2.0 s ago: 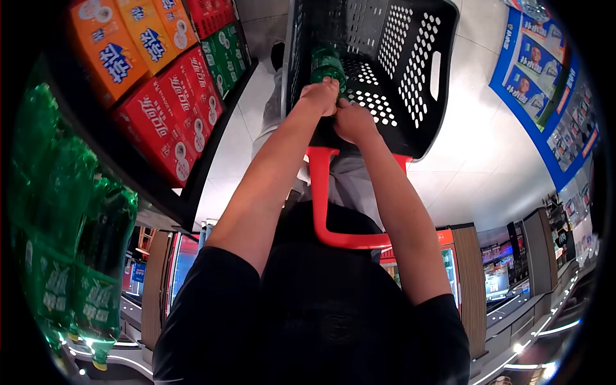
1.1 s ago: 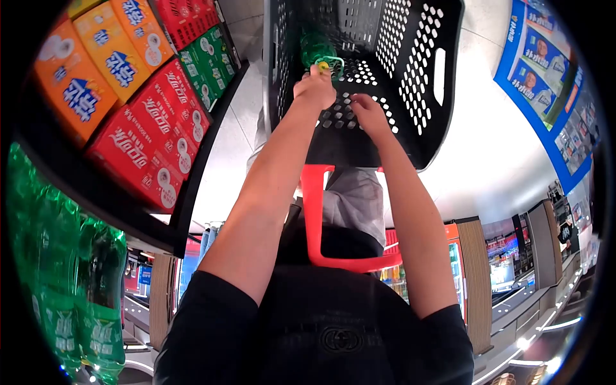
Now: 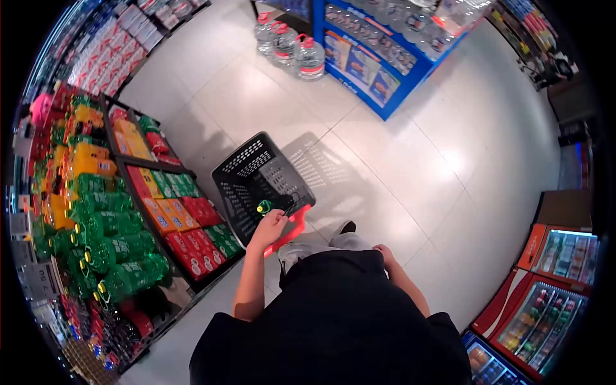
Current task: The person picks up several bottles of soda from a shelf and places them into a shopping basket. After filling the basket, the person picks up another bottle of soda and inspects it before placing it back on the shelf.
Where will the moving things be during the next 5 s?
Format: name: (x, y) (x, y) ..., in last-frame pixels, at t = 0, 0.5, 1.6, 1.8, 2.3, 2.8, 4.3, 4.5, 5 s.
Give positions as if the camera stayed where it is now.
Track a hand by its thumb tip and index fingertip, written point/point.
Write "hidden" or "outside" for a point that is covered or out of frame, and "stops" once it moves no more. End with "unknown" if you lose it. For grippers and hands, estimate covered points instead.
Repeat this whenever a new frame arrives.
black shopping basket with red handle: (262, 188) (262, 188) (262, 188) (262, 188) (262, 188) (259, 193) (285, 227) stops
left hand: (286, 221)/(284, 215) (324, 214)/(316, 214) (302, 96)/(302, 100) (283, 123)/(284, 130) (265, 239)/(263, 254) (274, 255)/(279, 257) (269, 156)/(270, 158) (256, 148)/(261, 147) (201, 125)/(205, 127)
right hand: (373, 248)/(371, 249) (397, 272)/(398, 272) (347, 92)/(348, 96) (331, 69)/(336, 72) (289, 69)/(294, 69) (271, 93)/(276, 93) (248, 91)/(252, 88) (235, 89)/(238, 87) (207, 88)/(209, 87)

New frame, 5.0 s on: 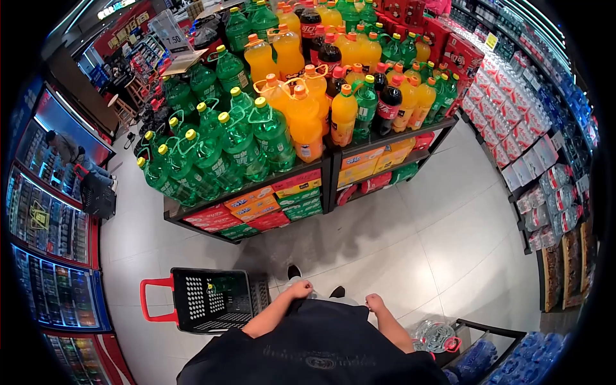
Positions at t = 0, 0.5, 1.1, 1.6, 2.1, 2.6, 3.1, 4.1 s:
large green Sprite bottle: (273, 136) (273, 136) (281, 149) (281, 169) (288, 225) (279, 323) (262, 331) (232, 291)
left hand: (310, 288)/(310, 289) (262, 118)/(257, 104) (266, 147)/(261, 143) (301, 200)/(295, 198) (312, 223)/(306, 226) (286, 317)/(284, 318) (259, 329)/(260, 332) (227, 298)/(228, 297)
right hand: (366, 299)/(365, 302) (350, 282)/(352, 284) (303, 197)/(305, 193) (311, 186)/(310, 183) (311, 214)/(299, 211) (289, 306)/(282, 315) (261, 325)/(258, 329) (236, 296)/(236, 295)

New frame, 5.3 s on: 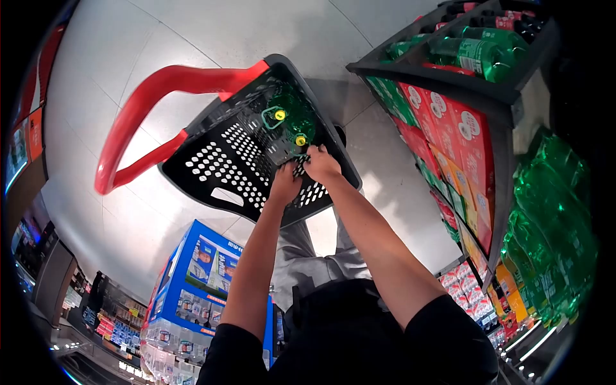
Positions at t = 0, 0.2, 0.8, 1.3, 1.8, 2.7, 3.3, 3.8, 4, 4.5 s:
large green Sprite bottle: (533, 278) (533, 278) (533, 278) (533, 278) (533, 278) (533, 278) (538, 309) (529, 314) (529, 314) (493, 349)
left hand: (296, 177)/(295, 167) (280, 210)/(279, 205) (215, 267)/(211, 267) (267, 262)/(267, 256) (347, 279)/(342, 271) (432, 253)/(429, 247) (527, 337)/(541, 339) (524, 330)/(538, 327) (520, 332)/(534, 330) (473, 363)/(484, 369)
right hand: (307, 163)/(311, 154) (312, 191)/(315, 185) (324, 269)/(329, 260) (335, 285)/(333, 279) (356, 293)/(352, 294) (495, 305)/(503, 301) (529, 334)/(533, 334) (515, 339)/(518, 340) (512, 341)/(515, 342) (472, 374)/(476, 376)

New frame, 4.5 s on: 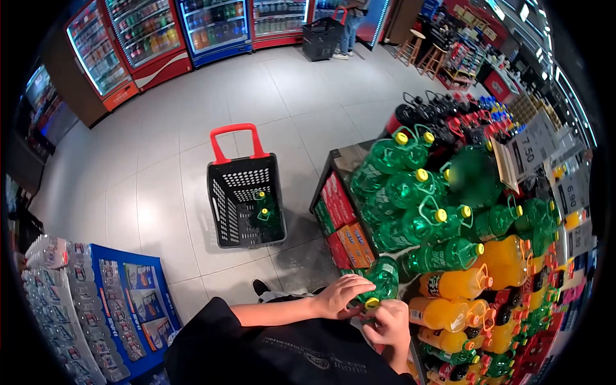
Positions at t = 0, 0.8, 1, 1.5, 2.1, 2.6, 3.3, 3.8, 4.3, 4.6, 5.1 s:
large green Sprite bottle: (380, 281) (243, 254) (240, 248) (251, 204) (262, 227) (268, 227) (269, 230) stops
left hand: (363, 307)/(373, 287) (248, 282)/(246, 271) (251, 261)/(248, 258) (254, 214)/(250, 214) (258, 239)/(260, 236) (265, 235)/(267, 232) (265, 235)/(268, 233) (235, 232)/(236, 233) (187, 274)/(184, 275) (214, 225)/(214, 227) (270, 271)/(268, 271)
right hand: (368, 321)/(374, 315) (234, 269)/(247, 266) (232, 252)/(246, 251) (243, 202)/(252, 206) (256, 232)/(261, 236) (268, 233)/(270, 234) (269, 235)/(271, 236) (278, 242)/(281, 242) (255, 265)/(262, 264) (269, 279)/(274, 279) (309, 311)/(309, 313)

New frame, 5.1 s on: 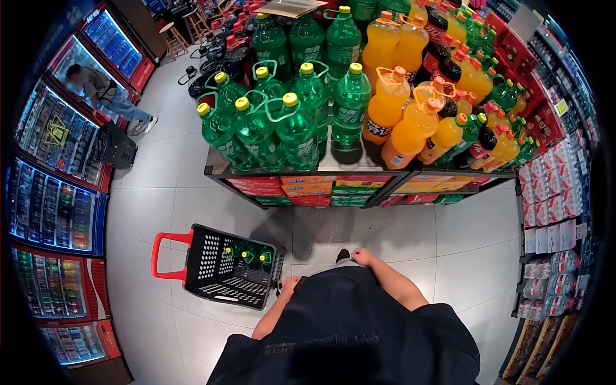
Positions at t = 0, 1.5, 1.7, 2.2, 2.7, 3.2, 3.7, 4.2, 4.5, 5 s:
large green Sprite bottle: (297, 134) (294, 122) (293, 122) (316, 139) (328, 157) (329, 255) (299, 330) (273, 332) (239, 314) (224, 290)
left hand: (295, 277)/(295, 278) (273, 131)/(277, 116) (277, 127)/(282, 110) (321, 164)/(314, 153) (370, 192)/(361, 193) (353, 274)/(348, 276) (313, 342)/(314, 338) (279, 341)/(281, 337) (247, 323)/(250, 324) (226, 305)/(227, 306)
right hand: (350, 257)/(352, 258) (285, 132)/(287, 116) (285, 135)/(291, 126) (325, 160)/(336, 155) (374, 189)/(382, 178) (354, 267)/(351, 259) (313, 341)/(307, 337) (278, 342)/(274, 338) (241, 325)/(238, 321) (222, 302)/(223, 299)

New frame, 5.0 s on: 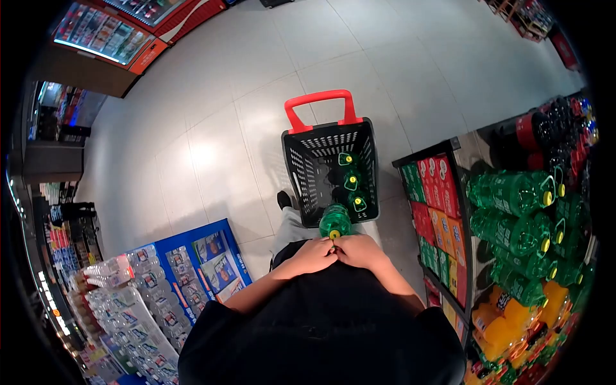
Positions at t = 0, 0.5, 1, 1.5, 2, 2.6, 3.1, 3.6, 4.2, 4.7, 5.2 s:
large green Sprite bottle: (335, 221) (318, 206) (319, 200) (326, 190) (332, 161) stops
left hand: (334, 255)/(330, 251) (305, 230)/(305, 224) (306, 218)/(304, 214) (316, 194)/(315, 192) (328, 164)/(327, 163) (325, 167)/(328, 163) (269, 213)/(270, 213) (269, 206)/(265, 207) (244, 235)/(242, 234) (337, 279)/(336, 274) (352, 277)/(346, 267)
right hand: (338, 252)/(339, 247) (308, 231)/(312, 227) (305, 220)/(309, 216) (315, 199)/(317, 196) (328, 167)/(329, 166) (327, 186)/(330, 182) (333, 240)/(335, 239) (322, 251)/(325, 250) (303, 290)/(308, 287) (325, 326)/(322, 326) (312, 323)/(309, 323)

